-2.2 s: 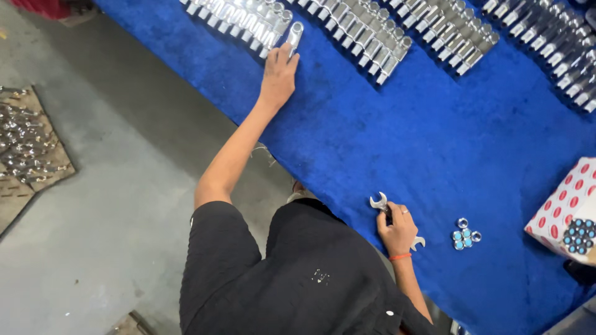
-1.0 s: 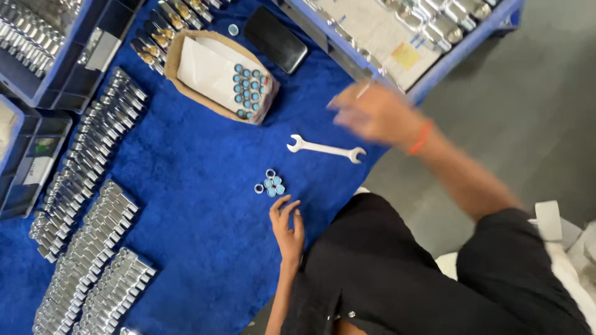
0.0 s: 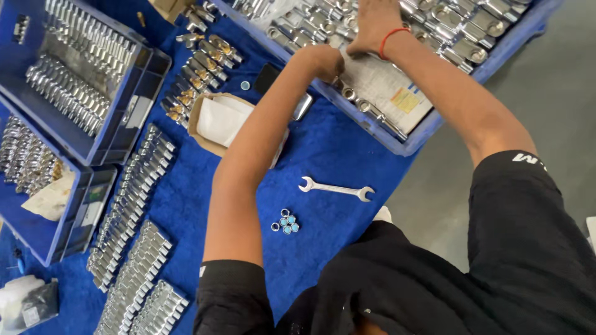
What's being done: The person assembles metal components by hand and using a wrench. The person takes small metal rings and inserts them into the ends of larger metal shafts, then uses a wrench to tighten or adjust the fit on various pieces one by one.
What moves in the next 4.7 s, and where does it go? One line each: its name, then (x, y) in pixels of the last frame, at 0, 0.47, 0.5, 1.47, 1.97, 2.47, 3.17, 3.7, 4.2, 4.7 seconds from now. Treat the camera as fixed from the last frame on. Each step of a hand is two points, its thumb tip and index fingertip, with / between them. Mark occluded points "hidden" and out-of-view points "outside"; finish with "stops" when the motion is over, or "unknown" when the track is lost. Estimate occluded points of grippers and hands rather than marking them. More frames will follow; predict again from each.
chrome faucet spout: (339, 82) (341, 71) (343, 69) (223, 198) (218, 190) stops
chrome faucet spout: hidden hidden hidden hidden hidden (358, 4) (199, 187) (205, 196) stops
pair of chrome faucet spouts: hidden hidden hidden (354, 38) outside (453, 98) (244, 159) (240, 180) stops
chrome faucet spout: hidden hidden hidden hidden hidden hidden hidden hidden (381, 140) (374, 99)
pair of chrome faucet spouts: hidden hidden hidden hidden hidden hidden hidden hidden (432, 84) (392, 51)
left hand: (331, 81)/(336, 74) (335, 74)/(343, 59) (336, 70)/(344, 56) (232, 198)/(217, 198) (340, 94)/(335, 68) (330, 40)/(330, 20) (205, 189)/(198, 191) (186, 211)/(179, 208) (373, 102)/(367, 86) (373, 95)/(369, 82)
right hand: (347, 49)/(365, 4) (343, 41)/(358, 14) (342, 39)/(358, 13) (324, 53)/(340, 33) outside (429, 84)/(424, 73) (224, 151)/(228, 146) (245, 170)/(233, 175) (398, 79)/(401, 57) (381, 60)/(381, 49)

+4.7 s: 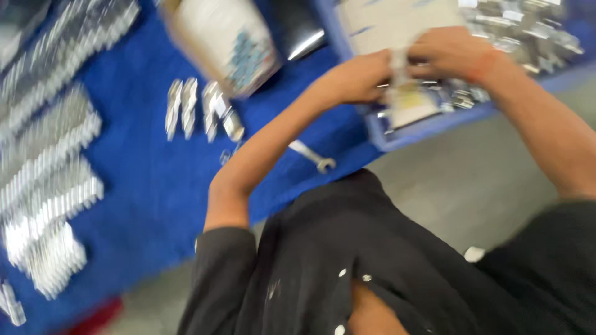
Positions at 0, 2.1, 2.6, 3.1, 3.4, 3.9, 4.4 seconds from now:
chrome faucet spout: (384, 104) (151, 148) stops
pair of chrome faucet spouts: (424, 70) (293, 95) stops
chrome faucet spout: hidden hidden hidden hidden (483, 50) (488, 34) hidden
left hand: (386, 101)/(390, 86) (181, 332)/(198, 312) (231, 323)/(262, 286) (214, 261)/(221, 233) (267, 207)/(273, 184) (346, 112)/(345, 90) (327, 109)/(324, 91)

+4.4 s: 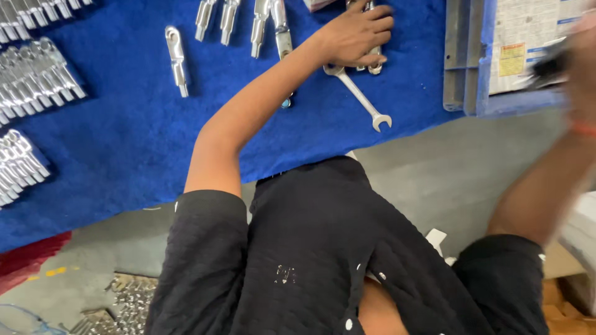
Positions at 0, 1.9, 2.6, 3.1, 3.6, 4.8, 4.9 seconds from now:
chrome faucet spout: hidden (225, 144) (220, 145) (222, 149) (219, 151) stops
metal aerator ring with blue center: hidden hidden (231, 129) (223, 127) (231, 121) (221, 120) (218, 127)
left hand: (381, 60)/(383, 37) (231, 137)/(236, 131) (214, 133)/(231, 122) (212, 139)/(230, 117) (212, 145)/(220, 119) (204, 144)/(215, 118) (204, 144)/(222, 121)

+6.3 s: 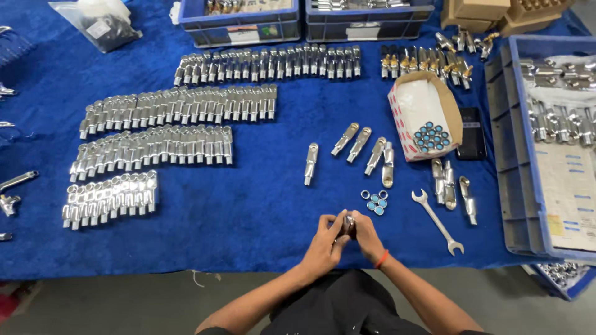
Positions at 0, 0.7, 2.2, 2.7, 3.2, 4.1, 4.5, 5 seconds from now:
double open-ended steel wrench: (438, 222) (438, 222) (438, 222) (410, 233) (359, 236) (361, 227) (330, 241) (365, 242)
chrome faucet spout: (344, 229) (332, 244) (339, 250) (329, 265) (320, 245) (321, 250) (316, 222) (314, 242)
metal aerator ring with blue center: hidden hidden hidden (337, 242) (327, 243) (330, 248) (316, 215) (320, 229)
left hand: (344, 240)/(346, 215) (328, 231)/(330, 221) (338, 259)/(339, 234) (327, 248)/(338, 255) (317, 246)/(325, 239) (328, 260)/(322, 251) (319, 217)/(318, 215) (326, 252)/(314, 242)
right hand: (354, 213)/(347, 223) (330, 211)/(336, 222) (347, 237)/(343, 251) (410, 238)/(411, 225) (356, 253)/(354, 245) (354, 250)/(355, 245) (329, 225)/(328, 236) (359, 248)/(356, 245)

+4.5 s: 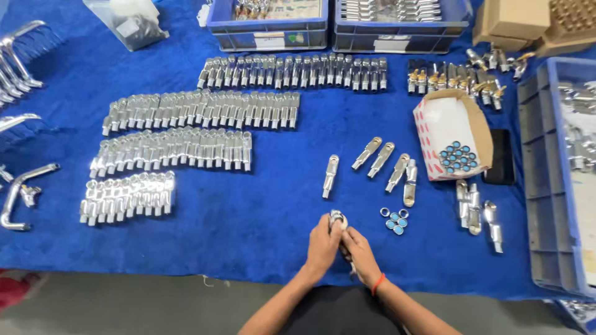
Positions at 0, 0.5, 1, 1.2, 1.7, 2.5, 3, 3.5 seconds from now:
double open-ended steel wrench: (347, 247) (381, 252) (369, 230) (366, 226) (369, 228) (292, 258) (296, 256) (290, 242)
chrome faucet spout: (335, 226) (321, 240) (321, 232) (323, 235) (328, 240) (252, 256) (161, 219) (162, 188)
metal aerator ring with blue center: (337, 219) (339, 234) (342, 251) (342, 255) (343, 257) (288, 239) (205, 194) hidden
left hand: (340, 221)/(338, 220) (342, 257)/(331, 246) (340, 264)/(332, 251) (339, 269)/(330, 254) (342, 271)/(329, 257) (289, 242)/(283, 238) (204, 219)/(187, 210) (192, 197)/(178, 193)
right hand: (346, 231)/(343, 242) (375, 259)/(373, 256) (358, 259)/(364, 250) (354, 258)/(367, 252) (352, 259)/(369, 255) (301, 242)/(306, 254) (301, 250)/(305, 247) (300, 238)/(302, 238)

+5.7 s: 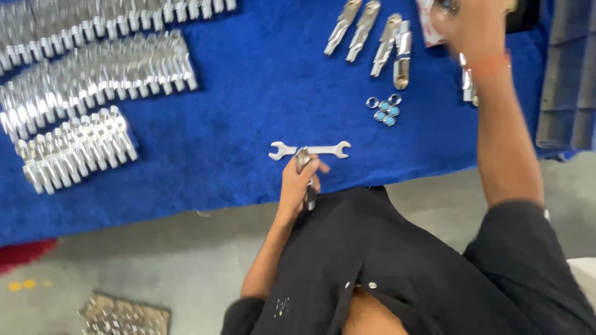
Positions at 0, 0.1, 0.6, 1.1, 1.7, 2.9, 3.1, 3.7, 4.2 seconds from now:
double open-ended steel wrench: (310, 150) (310, 150) (310, 150) (310, 150) (310, 150) (310, 150) (310, 150) (310, 144) (353, 159)
chrome faucet spout: (306, 179) (308, 170) (312, 168) (319, 177) (320, 174) (312, 180) (303, 165) (267, 185) (283, 187)
metal aerator ring with blue center: hidden (368, 95) (331, 156) (330, 157) hidden hidden hidden (278, 159) (308, 178)
left hand: (317, 161)/(316, 157) (323, 155)/(321, 151) (330, 158)/(329, 140) (320, 167)/(328, 144) (335, 187)/(317, 145) (328, 173)/(320, 139) (313, 176)/(304, 139) (283, 174)/(282, 154) (309, 193)/(305, 173)

